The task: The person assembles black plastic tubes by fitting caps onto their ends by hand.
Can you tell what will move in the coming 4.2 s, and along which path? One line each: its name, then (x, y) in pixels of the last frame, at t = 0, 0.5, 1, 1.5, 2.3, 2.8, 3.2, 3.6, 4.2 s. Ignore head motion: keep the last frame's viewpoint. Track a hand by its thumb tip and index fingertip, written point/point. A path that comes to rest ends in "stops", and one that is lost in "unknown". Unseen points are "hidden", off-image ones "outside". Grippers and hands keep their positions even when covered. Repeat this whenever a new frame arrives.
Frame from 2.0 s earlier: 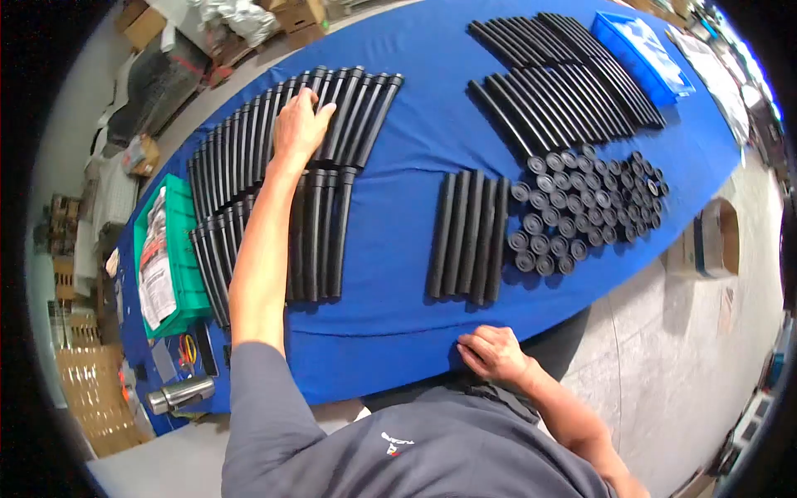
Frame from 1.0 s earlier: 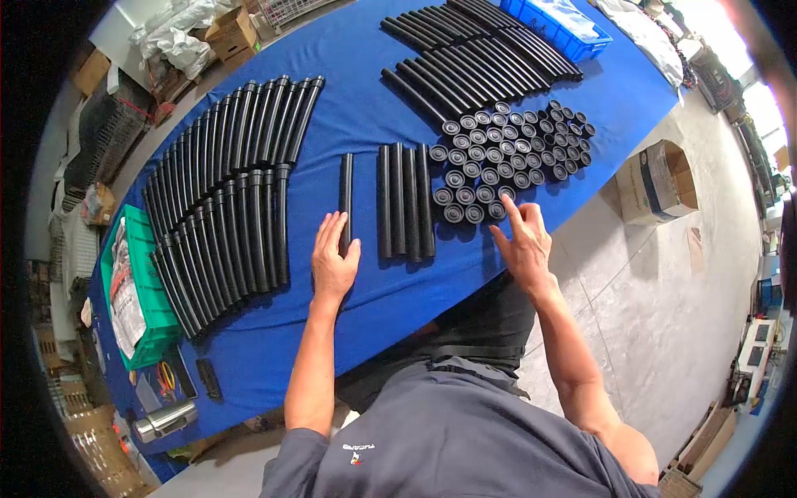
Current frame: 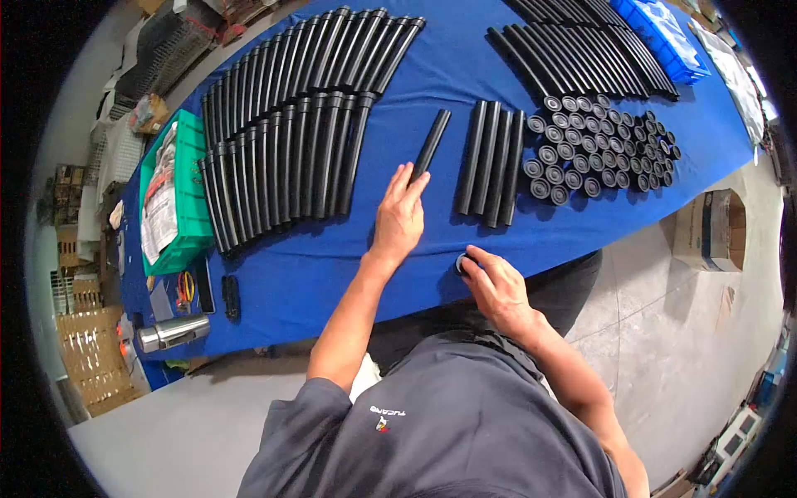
black plastic tube: (423, 159) (363, 247) (357, 260) (373, 285) (400, 290) (405, 284) (370, 273) (371, 292) (386, 289)
round black plastic cap: (464, 264) (441, 239) stops
left hand: (416, 198)/(425, 173) (349, 282)/(348, 270) (351, 277)/(347, 242) (361, 299)/(367, 265) (389, 300)/(391, 277) (400, 300)/(402, 273) (383, 292)/(377, 265) (343, 282)/(359, 287) (391, 299)/(387, 282)
right hand: (468, 280)/(466, 261) (444, 255)/(444, 236) (412, 305)/(410, 283) (419, 300)/(412, 273) (429, 299)/(415, 274) (430, 291)/(420, 275) (425, 314)/(412, 271) (416, 313)/(403, 283) (428, 301)/(411, 277)

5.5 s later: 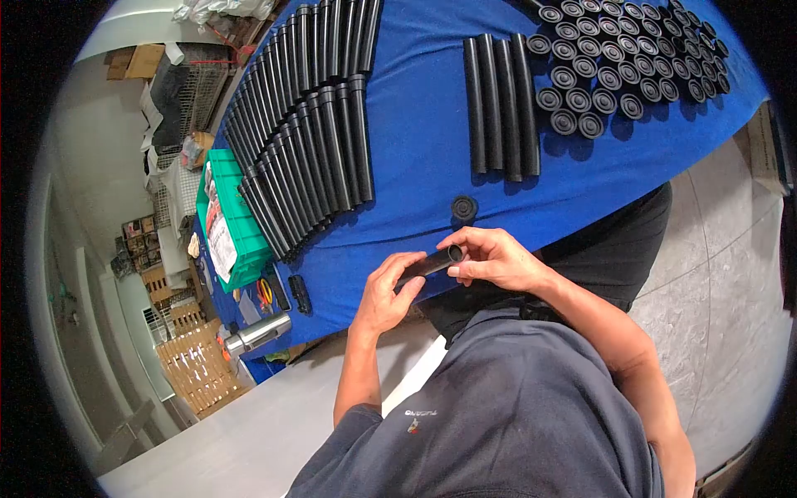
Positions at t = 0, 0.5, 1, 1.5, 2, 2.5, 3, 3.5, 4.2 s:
black plastic tube: (426, 265) (421, 265) (386, 273) (368, 246) (377, 243) (375, 243) (373, 246) (395, 244) (394, 246)
round black plastic cap: (463, 208) (463, 208) (463, 208) (467, 210) (448, 221) (439, 229) (438, 231) (471, 224) (463, 232)
left hand: (425, 282)/(420, 257) (415, 275)/(410, 258) (398, 280)/(405, 256) (401, 240)/(392, 222) (399, 244)/(390, 226) (404, 241)/(397, 225) (406, 241)/(401, 226) (385, 251)/(385, 230) (388, 254)/(388, 236)
right hand: (449, 270)/(438, 249) (447, 271)/(443, 248) (445, 294)/(435, 253) (472, 221)/(457, 196) (440, 241)/(436, 211) (435, 244)/(422, 217) (440, 245)/(421, 219) (450, 240)/(451, 220) (452, 247)/(445, 223)

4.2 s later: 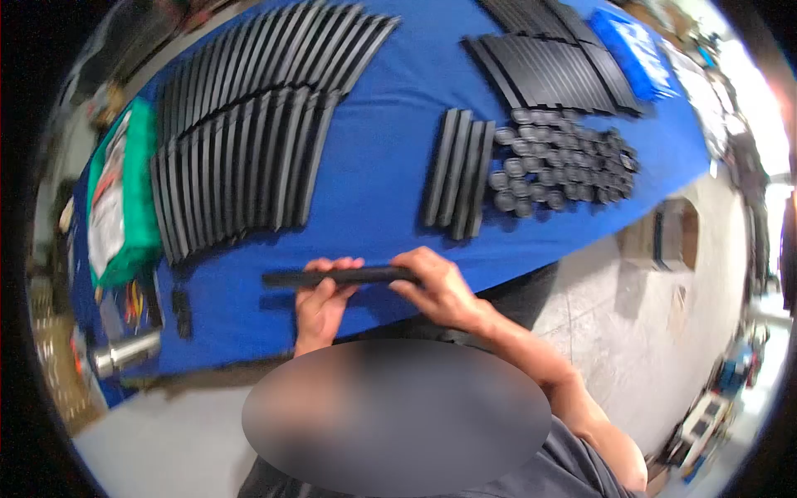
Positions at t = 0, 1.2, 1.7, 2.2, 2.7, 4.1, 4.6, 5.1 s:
round black plastic cap: (408, 274) (408, 283) (408, 290) stops
right hand: (397, 286)/(396, 263) (389, 291)/(390, 264) (386, 299)/(388, 273) (395, 300)/(394, 271) (394, 307)/(397, 275) (390, 305)/(393, 279) stops

